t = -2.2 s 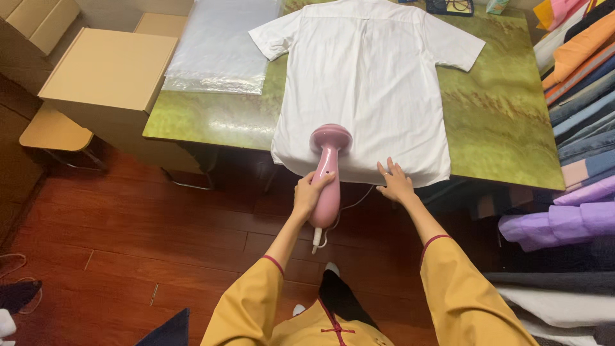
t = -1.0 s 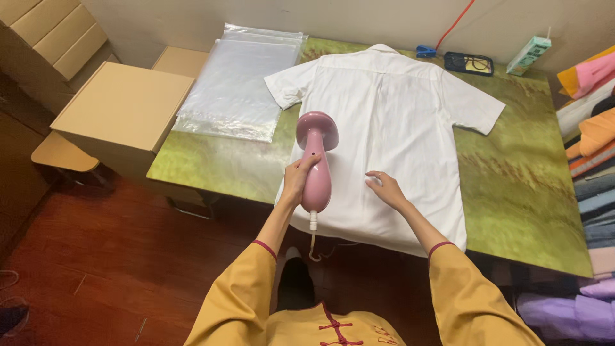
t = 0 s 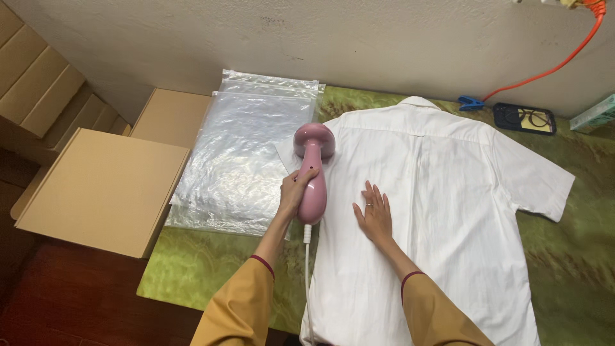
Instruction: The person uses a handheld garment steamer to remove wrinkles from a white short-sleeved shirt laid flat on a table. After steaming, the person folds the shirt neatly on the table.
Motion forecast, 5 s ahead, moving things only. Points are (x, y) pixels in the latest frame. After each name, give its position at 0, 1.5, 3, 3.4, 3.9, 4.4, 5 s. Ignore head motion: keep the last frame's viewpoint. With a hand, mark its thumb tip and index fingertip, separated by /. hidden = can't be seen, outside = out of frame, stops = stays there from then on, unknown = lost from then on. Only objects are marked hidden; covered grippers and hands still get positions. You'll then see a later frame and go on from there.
pink handheld garment steamer: (312, 170) (309, 150) (322, 165) (322, 143) (331, 146) (327, 147) (305, 139)
left hand: (319, 172)/(312, 173) (311, 151)/(307, 155) (329, 164)/(322, 168) (330, 141)/(321, 146) (340, 143)/(331, 148) (336, 146)/(325, 150) (313, 136)/(305, 143)
right hand: (354, 204)/(362, 196) (351, 202)/(352, 185) (341, 180)/(348, 166) stops

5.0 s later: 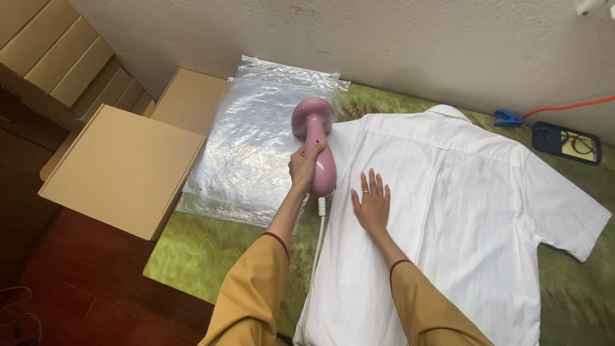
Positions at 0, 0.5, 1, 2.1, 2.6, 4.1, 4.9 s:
pink handheld garment steamer: (318, 145) (319, 189) (332, 151) (344, 137) (318, 185) (312, 148) (336, 146)
left hand: (326, 144)/(318, 149) (326, 192)/(321, 191) (337, 148)/(329, 151) (352, 135)/(342, 137) (324, 187)/(319, 186) (317, 147)/(311, 151) (344, 144)/(336, 149)

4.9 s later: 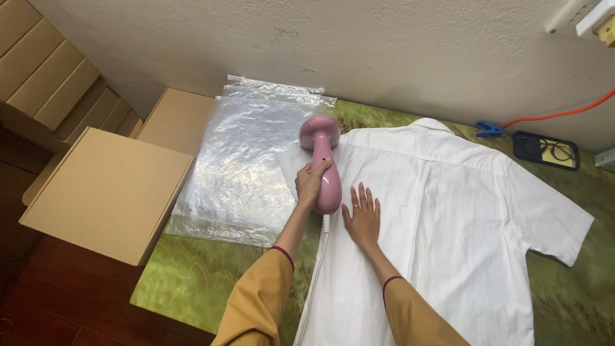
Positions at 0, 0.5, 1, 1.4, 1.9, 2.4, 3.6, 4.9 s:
pink handheld garment steamer: (324, 162) (311, 184) (328, 237) (400, 301) outside (568, 332) (574, 342) (574, 342)
white short-sleeved shirt: (419, 236) (419, 236) (419, 236) (419, 236) (419, 236) (419, 236) (414, 233) (419, 251)
left hand: (332, 161)/(324, 165) (316, 192)/(307, 190) (325, 273)/(324, 252) (339, 291)/(345, 284) (332, 328)/(332, 311) (348, 293)/(348, 277) (389, 245)/(376, 224) (388, 319)/(380, 292)
right hand: (342, 204)/(352, 189) (355, 206)/(358, 193) (307, 297)/(336, 263) outside outside outside (471, 265)/(488, 251) (457, 342)/(470, 318)

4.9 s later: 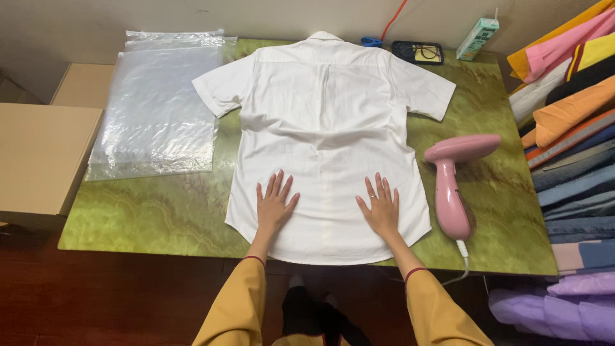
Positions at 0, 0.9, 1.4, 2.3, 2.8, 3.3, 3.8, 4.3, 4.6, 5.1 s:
pink handheld garment steamer: (450, 183) (450, 183) (450, 183) (450, 183) (450, 183) (450, 183) (450, 183) (447, 179) (453, 182) (392, 224)
left hand: (299, 194)/(292, 178) (274, 194)/(266, 179) (288, 206)/(276, 187) (282, 226)/(278, 220) (274, 236)/(267, 236) (276, 215)/(264, 196) (270, 207)/(259, 191) (320, 216)/(315, 197) (330, 222)/(323, 201) (335, 215)/(327, 196)
right hand: (357, 198)/(366, 180) (359, 200)/(375, 185) (341, 209)/(357, 193) (290, 211)/(292, 191) (286, 216)/(293, 189) (345, 246)/(349, 213) (376, 226)/(390, 210) (424, 224)/(457, 201) (436, 219)/(471, 211) (390, 270)/(401, 253)

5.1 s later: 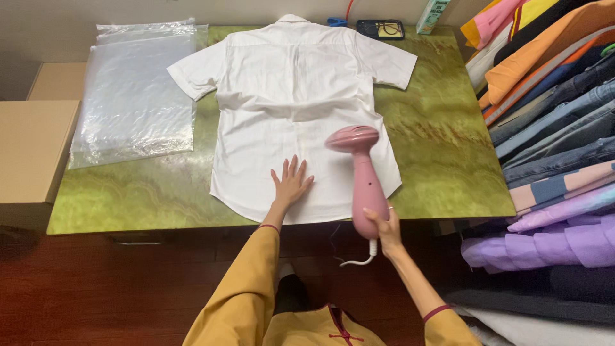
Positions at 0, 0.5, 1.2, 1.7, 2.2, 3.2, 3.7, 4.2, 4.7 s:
pink handheld garment steamer: (365, 181) (336, 183) (343, 169) (337, 151) (349, 159) (381, 162) (365, 132) (369, 130) (385, 160)
left hand: (313, 177)/(304, 162) (322, 187)/(298, 160) (308, 167)/(300, 127) (308, 169)/(301, 129) (310, 171)/(319, 129) (328, 163)/(331, 129) (335, 166)/(334, 127) (335, 166)/(334, 127) (354, 145)/(349, 125)
right hand: (360, 210)/(371, 199) (328, 209)/(340, 201) (337, 191)/(348, 186) (328, 170)/(340, 167) (342, 176)/(354, 174) (372, 176)/(384, 176) (353, 144)/(364, 146) (358, 142)/(369, 146) (378, 171)/(392, 175)

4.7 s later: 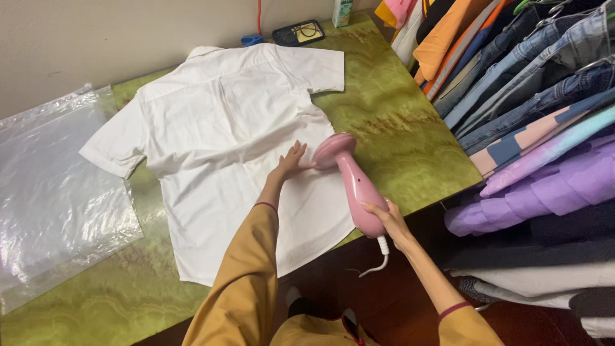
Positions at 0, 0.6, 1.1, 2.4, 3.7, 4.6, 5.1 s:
pink handheld garment steamer: (356, 183) (377, 207) (387, 221) (321, 188) (363, 215) (390, 224) (381, 226)
left hand: (317, 166)/(305, 144) (306, 145)/(307, 147) (328, 153)/(331, 150) (279, 160)/(279, 147) (309, 151)/(310, 150) (341, 224)/(325, 187) (344, 231)/(322, 191)
right hand: (354, 204)/(367, 195) (387, 233)/(393, 222) (397, 245)/(399, 232) (327, 214)/(334, 202) (379, 240)/(378, 229) (407, 248)/(403, 237) (395, 250)/(393, 239)

